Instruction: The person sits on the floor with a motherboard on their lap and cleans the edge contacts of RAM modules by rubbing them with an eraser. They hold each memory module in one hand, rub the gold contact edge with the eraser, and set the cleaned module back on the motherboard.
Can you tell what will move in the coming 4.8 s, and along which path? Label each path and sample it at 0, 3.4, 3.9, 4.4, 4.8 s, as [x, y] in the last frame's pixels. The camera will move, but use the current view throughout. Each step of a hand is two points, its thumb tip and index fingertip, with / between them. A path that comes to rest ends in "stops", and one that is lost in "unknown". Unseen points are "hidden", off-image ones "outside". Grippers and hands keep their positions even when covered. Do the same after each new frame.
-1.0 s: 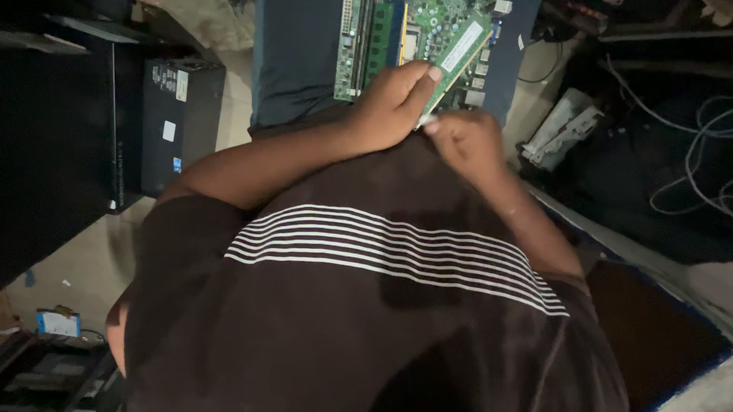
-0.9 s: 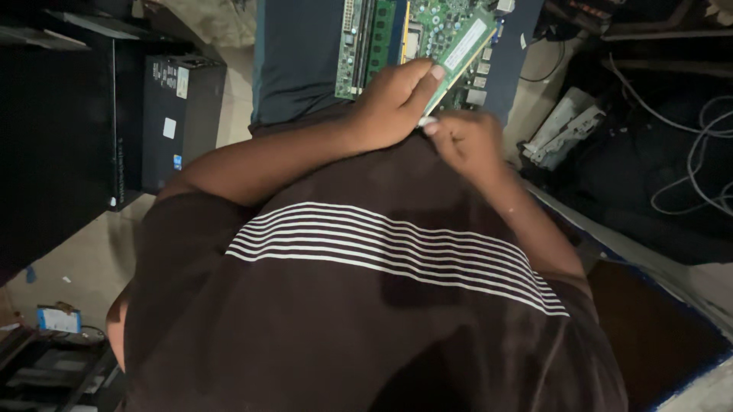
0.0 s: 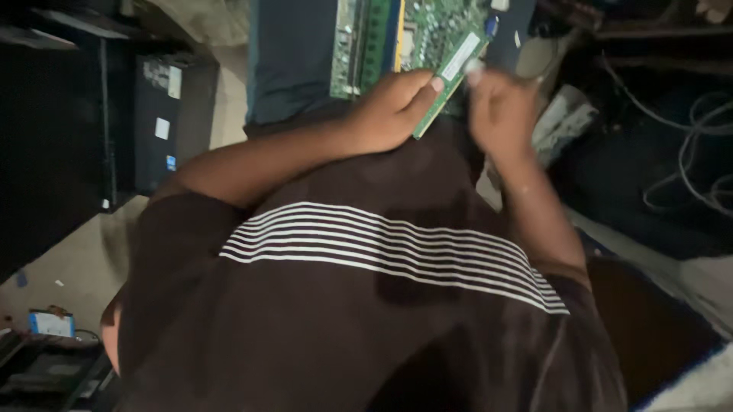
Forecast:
white and blue toothbrush: [474, 71] hidden hidden [501, 48] [472, 64]
left hand: [441, 84]/[427, 98] [443, 67]/[443, 42] [447, 61]/[447, 37] [393, 1]/outside [400, 8]/outside

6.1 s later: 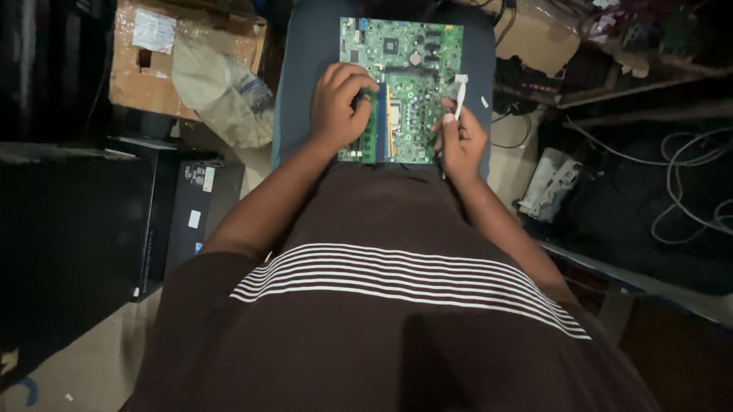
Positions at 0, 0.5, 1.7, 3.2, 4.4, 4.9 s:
green RAM module with black chips: [370, 129] [370, 129] [371, 131] [384, 101] [433, 105] [438, 112]
white and blue toothbrush: [456, 117] [464, 115] [455, 123] [455, 120] [464, 130] [442, 161]
left hand: [371, 90]/[381, 78] [380, 78]/[389, 68] [379, 101]/[378, 85] [358, 71]/[355, 66] [425, 135]/[433, 119] [422, 134]/[435, 114]
right hand: [441, 87]/[435, 67] [450, 83]/[445, 60] [440, 97]/[437, 77] [439, 107]/[425, 103] [468, 136]/[443, 141] [447, 156]/[450, 181]

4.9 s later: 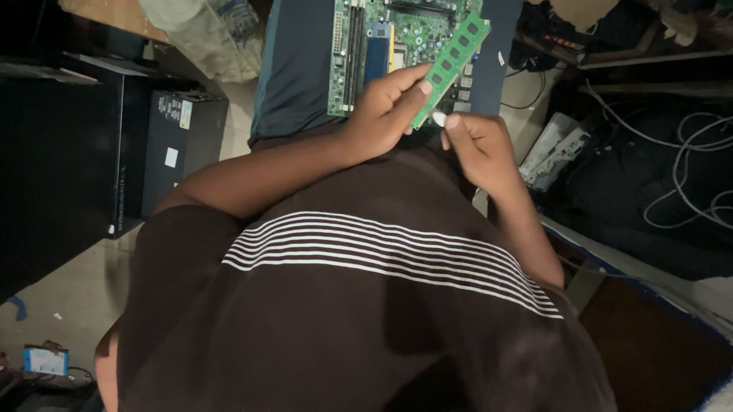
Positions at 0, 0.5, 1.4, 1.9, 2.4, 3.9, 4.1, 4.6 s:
green RAM module with black chips: [449, 69] [448, 69] [445, 71] [444, 66] [446, 66] [446, 87] [446, 86] [443, 80]
white and blue toothbrush: [444, 121] [434, 118] [429, 123] [419, 130] [418, 129] [490, 73] [490, 73] [458, 92]
left hand: [426, 89]/[444, 66] [425, 88]/[442, 71] [424, 86]/[443, 71] [423, 85]/[442, 67] [423, 85]/[441, 68] [428, 97]/[448, 86] [429, 97]/[447, 84] [423, 93]/[444, 80]
right hand: [450, 117]/[450, 144] [437, 117]/[449, 140] [434, 121]/[443, 147] [424, 130]/[436, 154] [423, 127]/[439, 147] [494, 73]/[495, 110] [497, 71]/[496, 107] [464, 92]/[462, 123]

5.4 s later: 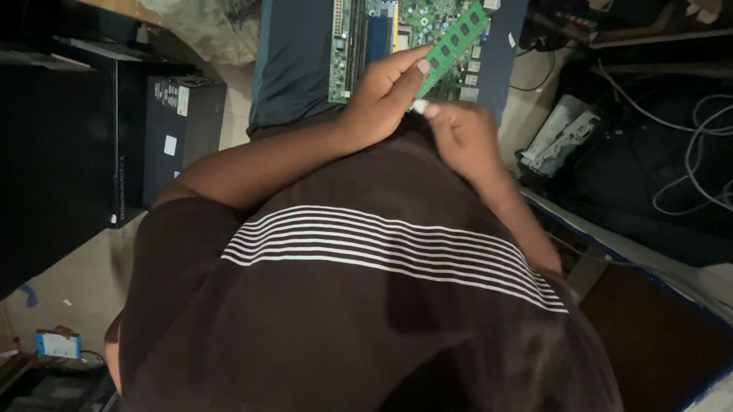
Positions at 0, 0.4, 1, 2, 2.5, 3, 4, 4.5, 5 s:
white and blue toothbrush: [425, 108] [437, 106] [481, 63] [475, 109] [472, 111] [471, 105] [458, 100] [438, 108] [431, 112]
left hand: [425, 67]/[445, 50] [427, 76]/[446, 59] [431, 80]/[448, 66] [432, 75]/[449, 46] [433, 74]/[449, 46] [432, 71]/[446, 43] stops
right hand: [434, 105]/[442, 124] [453, 96]/[452, 105] [484, 68]/[483, 89] [499, 74]/[474, 93] [494, 79]/[467, 96] [508, 70]/[454, 78] [464, 100]/[455, 113] [443, 109]/[442, 121] [437, 113]/[437, 127]

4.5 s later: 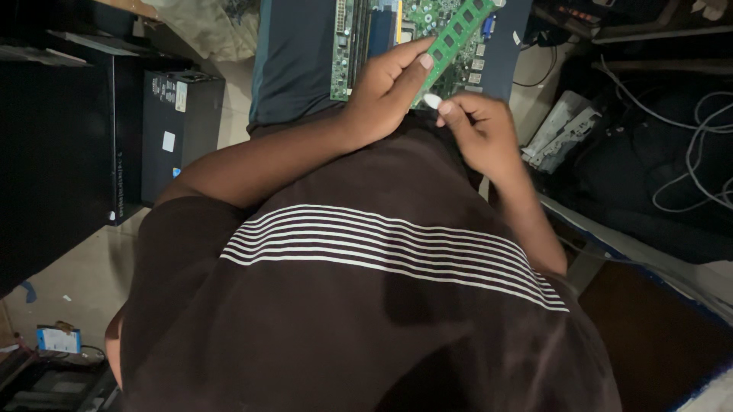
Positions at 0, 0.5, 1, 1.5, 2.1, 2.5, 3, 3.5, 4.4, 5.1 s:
green RAM module with black chips: [450, 41] [451, 40] [450, 39] [452, 47] [448, 45] [447, 43] [452, 55] stops
white and blue toothbrush: [439, 105] [432, 109] [440, 113] [433, 109] [443, 95] [427, 109] [459, 84] [472, 72] [504, 54] [476, 67]
left hand: [427, 63]/[446, 41] [428, 61]/[446, 36] [428, 59]/[446, 32] [429, 65]/[449, 42] [426, 65]/[442, 43] [425, 63]/[445, 45] [428, 71]/[450, 55] [430, 71]/[450, 53] [432, 72]/[449, 58] [430, 70]/[452, 59]
right hand: [444, 106]/[443, 118] [438, 110]/[437, 124] [446, 112]/[444, 131] [440, 110]/[440, 125] [448, 96]/[453, 103] [433, 111]/[435, 120] [468, 83]/[465, 101] [477, 70]/[475, 89] [512, 57]/[493, 84] [481, 65]/[472, 89]

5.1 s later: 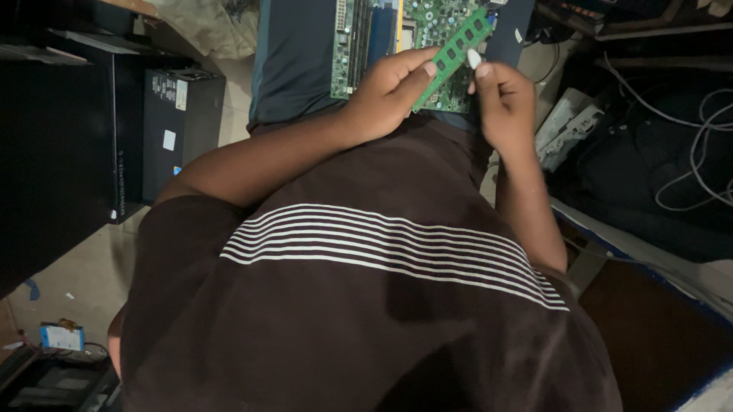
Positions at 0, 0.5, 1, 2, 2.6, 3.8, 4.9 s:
white and blue toothbrush: [478, 64] [474, 70] [424, 107] [462, 81] [465, 90] [482, 65] [440, 102]
left hand: [431, 67]/[453, 57] [431, 69]/[453, 53] [426, 61]/[446, 43] [427, 67]/[450, 53] [434, 62]/[454, 49] [427, 73]/[448, 58] [432, 63]/[453, 49]
right hand: [483, 62]/[474, 86] [477, 74]/[467, 98] [430, 108]/[429, 127] [469, 81]/[466, 94] [476, 91]/[469, 103] [481, 78]/[474, 79] [446, 100]/[446, 108]

